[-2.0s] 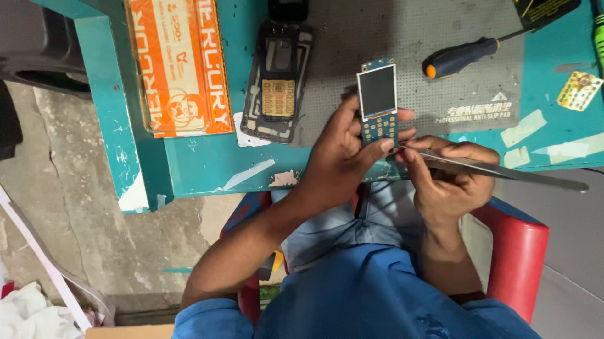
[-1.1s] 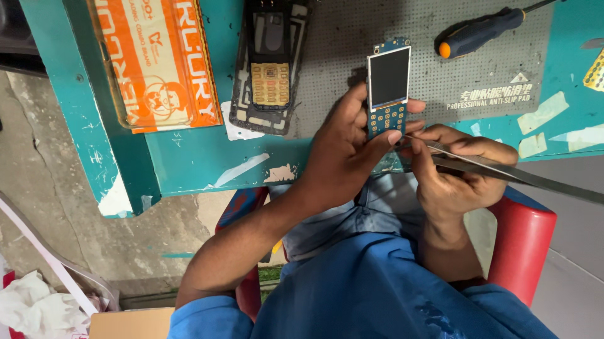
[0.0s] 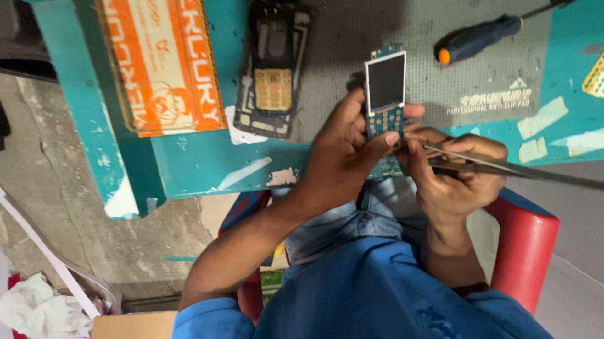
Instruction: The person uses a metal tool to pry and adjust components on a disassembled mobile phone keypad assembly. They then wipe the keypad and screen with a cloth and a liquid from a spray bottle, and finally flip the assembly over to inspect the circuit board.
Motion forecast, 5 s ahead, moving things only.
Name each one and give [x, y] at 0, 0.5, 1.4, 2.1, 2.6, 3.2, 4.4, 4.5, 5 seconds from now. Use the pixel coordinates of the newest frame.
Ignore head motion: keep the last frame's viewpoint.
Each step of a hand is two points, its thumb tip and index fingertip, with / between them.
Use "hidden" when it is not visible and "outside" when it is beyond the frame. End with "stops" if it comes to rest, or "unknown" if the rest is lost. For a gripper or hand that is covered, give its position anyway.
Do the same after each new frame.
blue phone circuit board with screen: [385, 96] [381, 99] [376, 106] [379, 110] [382, 113] [382, 115] [381, 112] [383, 114] [377, 110]
long metal tweezers: [500, 166] [489, 165] [470, 164] [463, 159] [466, 162] [473, 172] [490, 169] [490, 166] [501, 174]
left hand: [395, 134]/[395, 100] [390, 135]/[392, 91] [383, 142]/[385, 103] [387, 155]/[386, 113] [390, 155]/[388, 118] [388, 154]/[392, 110] [384, 148]/[390, 111] [388, 149]/[392, 113] [379, 144]/[385, 100]
right hand: [414, 138]/[453, 141] [411, 138]/[450, 143] [420, 147]/[447, 152] [425, 149]/[429, 149] [438, 158]/[434, 155] [434, 160]/[436, 156] [443, 151]/[478, 140] [443, 150]/[479, 139] [441, 153]/[482, 151]

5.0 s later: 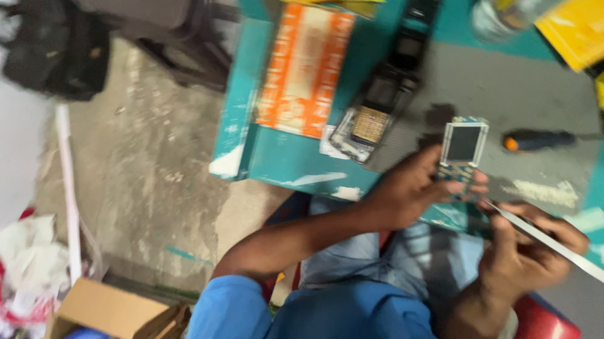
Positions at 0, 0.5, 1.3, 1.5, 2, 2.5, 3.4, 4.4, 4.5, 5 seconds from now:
long metal tweezers: [555, 247] [562, 259] [539, 251] [542, 258] [545, 272] [543, 267] [538, 266] [541, 263] stops
left hand: [458, 184]/[469, 154] [465, 188]/[471, 165] [466, 188]/[473, 170] [469, 187]/[472, 167] [468, 193]/[480, 173] [467, 191]/[474, 179] [467, 189]/[479, 178] [463, 188]/[470, 177] stops
right hand: [500, 215]/[540, 222] [487, 209]/[531, 231] [486, 207]/[534, 233] [486, 209]/[532, 238] [485, 211]/[525, 243] [485, 206]/[523, 237] [476, 208]/[513, 230] [478, 207]/[520, 235] stops

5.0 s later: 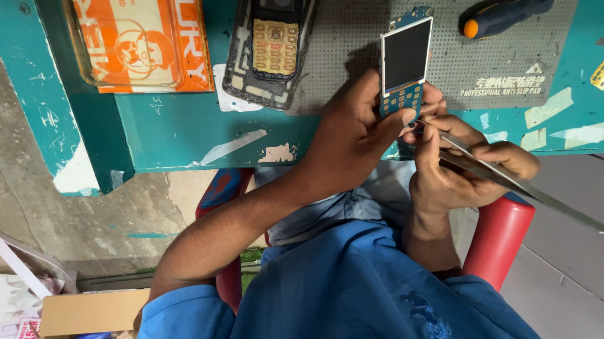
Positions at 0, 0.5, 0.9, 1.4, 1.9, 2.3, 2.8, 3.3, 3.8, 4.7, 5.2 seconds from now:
right hand: [430, 124]/[485, 149] [429, 122]/[484, 149] [429, 121]/[482, 147] [429, 120]/[480, 141] [428, 122]/[483, 144] [428, 122]/[483, 146] [426, 121]/[477, 146] [424, 121]/[473, 147] [422, 121]/[472, 146] [423, 122]/[475, 148] [423, 120]/[474, 143]

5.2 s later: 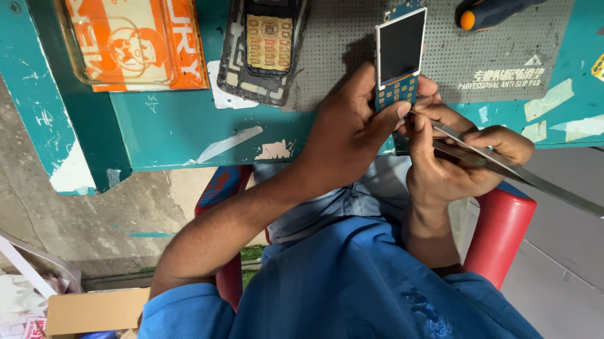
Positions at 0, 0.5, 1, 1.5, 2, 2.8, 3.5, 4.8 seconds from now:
blue phone circuit board with screen: [399, 62] [399, 61] [399, 61] [397, 59] [396, 60] [394, 59] [393, 60] [384, 66]
long metal tweezers: [505, 164] [504, 161] [506, 163] [507, 165] [505, 166] [507, 166] [509, 169] [497, 22]
left hand: [408, 103]/[414, 84] [407, 101]/[413, 85] [407, 100]/[414, 82] [406, 101]/[412, 80] [406, 100]/[412, 80] [405, 101]/[410, 80] [402, 102]/[409, 73] [365, 80]/[405, 52]
right hand: [421, 114]/[473, 136] [419, 111]/[470, 133] [420, 110]/[470, 129] [418, 113]/[470, 133] [417, 114]/[471, 132] [417, 114]/[468, 134] [417, 116]/[470, 136] [444, 66]/[470, 42]

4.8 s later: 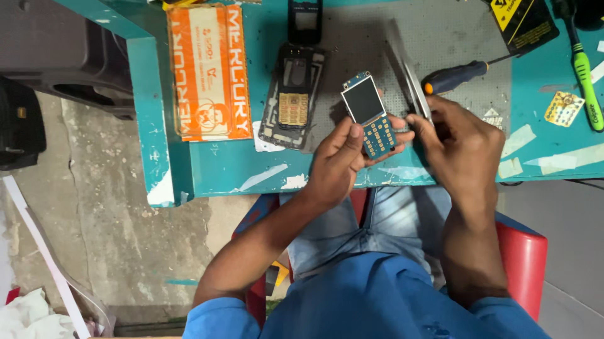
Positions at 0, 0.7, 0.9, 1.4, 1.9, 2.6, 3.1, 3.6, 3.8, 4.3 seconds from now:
blue phone circuit board with screen: [369, 115] [366, 123] [370, 126] [368, 125] [361, 142] [368, 140] [370, 133] [366, 137] [362, 137] [366, 142]
long metal tweezers: [412, 85] [394, 78] stops
stained white cloth: hidden hidden hidden outside [358, 86] [378, 87] [414, 101] [386, 95] stops
left hand: [355, 124]/[384, 106] [346, 119]/[383, 124] [349, 120]/[385, 128] [349, 118]/[381, 123] [348, 117]/[376, 126] [351, 123]/[382, 125] [351, 122]/[386, 117] [349, 122]/[383, 127] [346, 119]/[381, 127] [348, 124]/[377, 134]
right hand: [416, 115]/[430, 98] [480, 58]/[489, 56] unknown

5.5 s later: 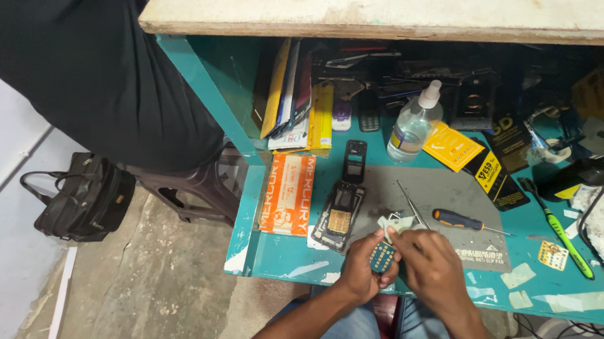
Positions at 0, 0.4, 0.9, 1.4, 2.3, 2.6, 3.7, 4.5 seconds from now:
blue phone circuit board with screen: [385, 250] [384, 250] [389, 237] stops
stained white cloth: [395, 224] [394, 227] [425, 233] [408, 168] [409, 183] [401, 183] [394, 188] [394, 188]
clear spray bottle: [414, 124] [414, 124] [414, 124] [414, 124] [414, 124] [414, 124] hidden [422, 252]
left hand: [376, 229]/[393, 253] [370, 226]/[396, 248] [371, 220]/[398, 240] stops
right hand: [408, 252]/[391, 227] [404, 262]/[383, 235] [438, 217]/[430, 210] [421, 165]/[415, 153] [416, 177]/[415, 169] [412, 181]/[406, 172] unknown

